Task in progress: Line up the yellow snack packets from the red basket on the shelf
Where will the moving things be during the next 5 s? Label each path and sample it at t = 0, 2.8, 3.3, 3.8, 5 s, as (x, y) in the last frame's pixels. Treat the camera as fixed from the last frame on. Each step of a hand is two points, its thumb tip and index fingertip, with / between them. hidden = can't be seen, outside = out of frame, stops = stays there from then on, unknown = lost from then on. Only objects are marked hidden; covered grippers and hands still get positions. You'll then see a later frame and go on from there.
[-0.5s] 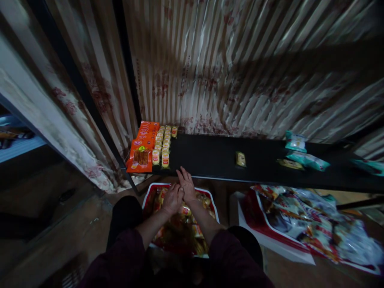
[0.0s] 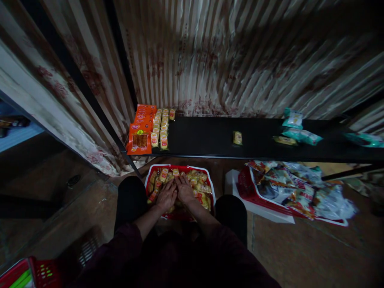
left hand: (175, 193)/(177, 185) (173, 181)/(173, 180) (179, 181)/(176, 180) stops

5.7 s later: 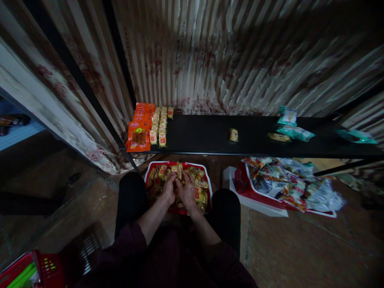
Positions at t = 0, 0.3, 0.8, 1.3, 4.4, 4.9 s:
yellow snack packet with red label: (179, 170) (181, 172) (182, 166) (182, 147) (171, 117) (171, 116)
left hand: (176, 175)/(176, 174) (177, 177)/(177, 174) (179, 176)/(180, 172) (178, 159)/(181, 154) unknown
right hand: (178, 179)/(181, 171) (181, 178)/(182, 171) (183, 173)/(183, 167) (184, 155)/(185, 150) (172, 124)/(172, 122) (177, 126)/(174, 122)

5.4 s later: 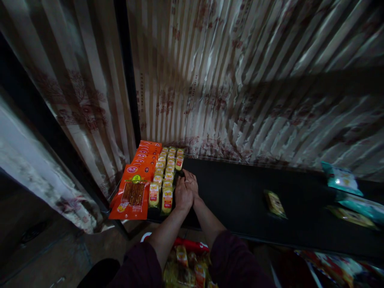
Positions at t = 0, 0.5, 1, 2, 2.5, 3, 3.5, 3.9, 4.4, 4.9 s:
left hand: (185, 182)/(184, 177) (184, 182)/(183, 177) (188, 191)/(188, 186) (160, 275)/(168, 252) (161, 241)/(164, 219) (160, 229)/(163, 210) (163, 225)/(163, 205) (162, 225)/(164, 205) (181, 287)/(195, 273) outside
right hand: (184, 180)/(180, 171) (183, 178)/(179, 167) (187, 185)/(184, 174) (174, 275)/(170, 246) (168, 218)/(168, 202) (167, 212)/(169, 196) (167, 210)/(170, 194) (169, 216)/(174, 198) outside/(183, 267) outside

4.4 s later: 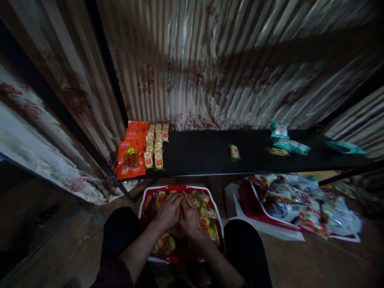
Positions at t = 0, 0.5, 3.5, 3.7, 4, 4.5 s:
left hand: (177, 204)/(184, 197) (173, 224)/(177, 213) (172, 197)/(171, 188) (174, 198)/(173, 192) (178, 200)/(175, 193) (174, 199)/(174, 193)
right hand: (183, 208)/(177, 196) (187, 229)/(179, 219) (176, 202)/(178, 189) (178, 203)/(179, 190) stops

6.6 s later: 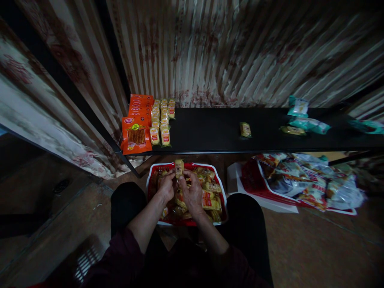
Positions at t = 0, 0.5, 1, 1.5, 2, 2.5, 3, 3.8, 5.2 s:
yellow snack packet with red label: (179, 169) (185, 169) (188, 166) (185, 165) (189, 159) (193, 132) (182, 119) (175, 114) (173, 114)
left hand: (179, 174)/(178, 170) (182, 173)/(181, 172) (185, 173)/(183, 171) (182, 175)/(182, 171) (184, 169)/(188, 165) (191, 142)/(194, 136) (188, 130)/(187, 124) (184, 124)/(181, 120) (183, 126)/(178, 119)
right hand: (183, 177)/(182, 173) (190, 177)/(190, 174) (189, 176)/(188, 172) (187, 175)/(186, 169) (190, 168)/(190, 162) (194, 141)/(194, 136) (184, 126)/(183, 125) (178, 120)/(179, 118) (178, 121)/(178, 118)

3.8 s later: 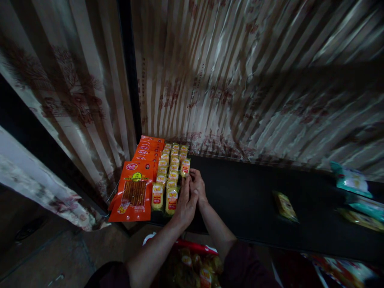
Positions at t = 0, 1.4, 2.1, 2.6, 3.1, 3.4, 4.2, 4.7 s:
left hand: (197, 189)/(192, 178) (195, 191)/(189, 176) (199, 201)/(194, 187) (210, 270)/(205, 236) outside outside outside outside
right hand: (188, 174)/(189, 171) (187, 174)/(187, 170) (193, 190)/(189, 183) (197, 239)/(188, 226) unknown

